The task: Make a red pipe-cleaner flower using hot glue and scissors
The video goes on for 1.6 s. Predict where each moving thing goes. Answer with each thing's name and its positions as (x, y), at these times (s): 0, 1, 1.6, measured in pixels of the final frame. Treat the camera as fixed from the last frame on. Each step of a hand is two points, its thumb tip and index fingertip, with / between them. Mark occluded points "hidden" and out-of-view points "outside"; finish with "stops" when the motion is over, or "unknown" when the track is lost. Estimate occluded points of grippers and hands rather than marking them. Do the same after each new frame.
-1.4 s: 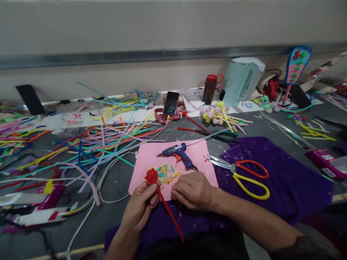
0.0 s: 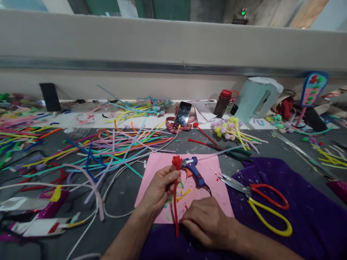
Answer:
red pipe-cleaner flower with stem: (176, 189) (183, 214) (177, 219)
left hand: (180, 172)/(179, 176) (189, 187)/(192, 188) (187, 188)/(185, 194)
right hand: (187, 225)/(185, 224) (202, 193)/(199, 197) (198, 196)/(196, 198)

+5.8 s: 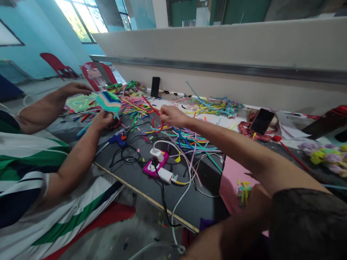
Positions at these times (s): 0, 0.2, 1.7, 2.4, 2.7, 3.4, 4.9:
red pipe-cleaner flower with stem: hidden (287, 224) (287, 203) (276, 197) (256, 182) (239, 178) hidden
long curved red pipe cleaner: (159, 127) (171, 124) (306, 170) outside (343, 199) (335, 195) outside
short red pipe cleaner: (152, 106) (166, 89) (323, 156) (337, 160) (341, 158) (314, 162) (299, 178)
right hand: (162, 117)/(161, 118) (175, 104)/(174, 105) (328, 166)/(325, 162) outside outside/(341, 165) (322, 176)/(314, 176) (310, 190)/(296, 193)

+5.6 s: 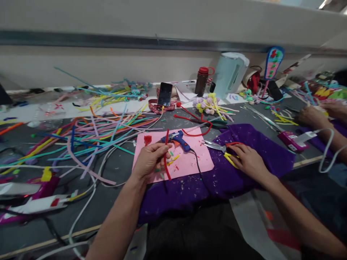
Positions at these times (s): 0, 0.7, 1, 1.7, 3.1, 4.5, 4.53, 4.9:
short red pipe cleaner: (165, 155) (172, 159) (181, 169) (185, 180) (186, 182) (187, 173) stops
scissors with red and yellow handles: (226, 150) (242, 159) (222, 184) (214, 191) (211, 177) stops
left hand: (169, 148)/(171, 146) (174, 151)/(178, 153) (185, 160)/(188, 163) (192, 173)/(191, 178) (191, 178)/(189, 185) (191, 174)/(190, 184) stops
right hand: (231, 156)/(229, 147) (242, 169)/(240, 149) (223, 200)/(214, 173) (214, 204)/(206, 183) (213, 183)/(215, 186) (209, 185)/(208, 187) stops

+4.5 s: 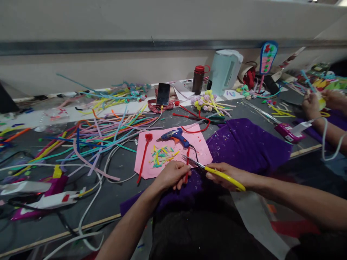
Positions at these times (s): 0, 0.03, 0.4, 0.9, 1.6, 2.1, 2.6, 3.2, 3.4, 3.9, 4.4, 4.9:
short red pipe cleaner: (187, 166) (187, 166) (188, 168) (185, 162) (183, 155) (182, 156) (186, 160) (186, 162) (187, 162) (187, 161) (185, 162) (181, 155)
scissors with red and yellow handles: (207, 168) (207, 168) (208, 168) (213, 167) (214, 174) (213, 176) (208, 175) (207, 174) (208, 174) (208, 171) (210, 174) (216, 177)
left hand: (191, 167)/(191, 176) (191, 167)/(191, 176) (191, 167)/(192, 176) (187, 164)/(190, 160) (184, 158)/(182, 160) (183, 159)/(183, 160) (187, 163)/(185, 166) (183, 158)/(187, 163) (187, 163)/(190, 169) (190, 167)/(188, 173) (187, 167)/(185, 173) (183, 160)/(182, 166)
right hand: (208, 176)/(207, 178) (208, 176)/(207, 178) (209, 176)/(209, 178) (215, 175)/(212, 173) (216, 186)/(208, 174) (215, 188)/(207, 174) (209, 187)/(203, 177) (209, 185)/(202, 176) (209, 184)/(203, 175) (209, 181)/(207, 181) (211, 182)/(209, 180) (216, 189)/(209, 177)

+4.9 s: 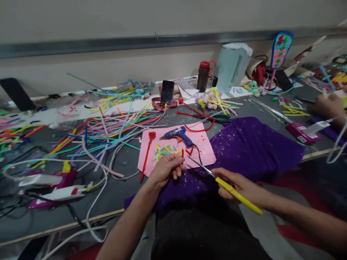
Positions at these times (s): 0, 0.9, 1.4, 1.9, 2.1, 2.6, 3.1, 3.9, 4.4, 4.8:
red pipe-cleaner flower with stem: (147, 153) (147, 153) (147, 153) (147, 153) (147, 153) (147, 153) (146, 157) (163, 150) (162, 156) (161, 156)
short red pipe cleaner: (183, 155) (181, 149) (180, 147) (172, 145) (175, 143) hidden hidden hidden hidden hidden
scissors with red and yellow handles: (217, 179) (202, 162) (200, 158) (207, 159) (218, 155) (236, 143) (234, 139) stops
blue hot glue gun: (178, 134) (178, 134) (178, 134) (178, 134) (178, 134) (178, 134) (178, 134) (178, 135) (178, 132) (180, 122)
left hand: (185, 160)/(183, 166) (183, 150)/(180, 157) (180, 149)/(179, 157) (171, 145)/(172, 149) (173, 144)/(176, 144) (150, 143)/(150, 141) (149, 146)/(148, 147) (159, 138)/(161, 138) (161, 140)/(161, 141) (160, 140)/(160, 141)
right hand: (218, 192)/(211, 178) (200, 169)/(202, 172) (197, 167)/(198, 168) (207, 166)/(208, 168) (219, 164)/(219, 166) (238, 151)/(236, 136) (237, 144)/(235, 134) (191, 138)/(191, 136) (181, 136)/(185, 138) (183, 127)/(186, 129)

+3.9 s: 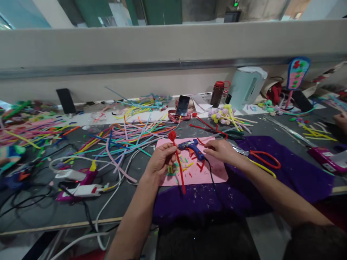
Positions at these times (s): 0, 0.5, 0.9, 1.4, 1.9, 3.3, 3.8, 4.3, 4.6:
red pipe-cleaner flower with stem: (178, 160) (177, 165) (176, 164) (177, 168) (177, 167) (176, 168) (177, 168) stops
blue hot glue gun: (191, 147) (192, 144) (195, 134) (200, 135) (205, 127) (200, 138) (204, 143) (203, 147) (203, 147)
left hand: (177, 148)/(177, 148) (177, 150)/(177, 151) (177, 150)/(176, 151) (175, 150)/(175, 155) (176, 150)/(175, 153) (173, 150)/(175, 155) stops
right hand: (205, 151)/(205, 149) (194, 148)/(198, 150) (198, 140)/(201, 142) (204, 140)/(199, 142) (213, 127)/(210, 131) (199, 148)/(197, 147) (202, 154)/(200, 154) (201, 158)/(199, 157) (201, 157)/(198, 154)

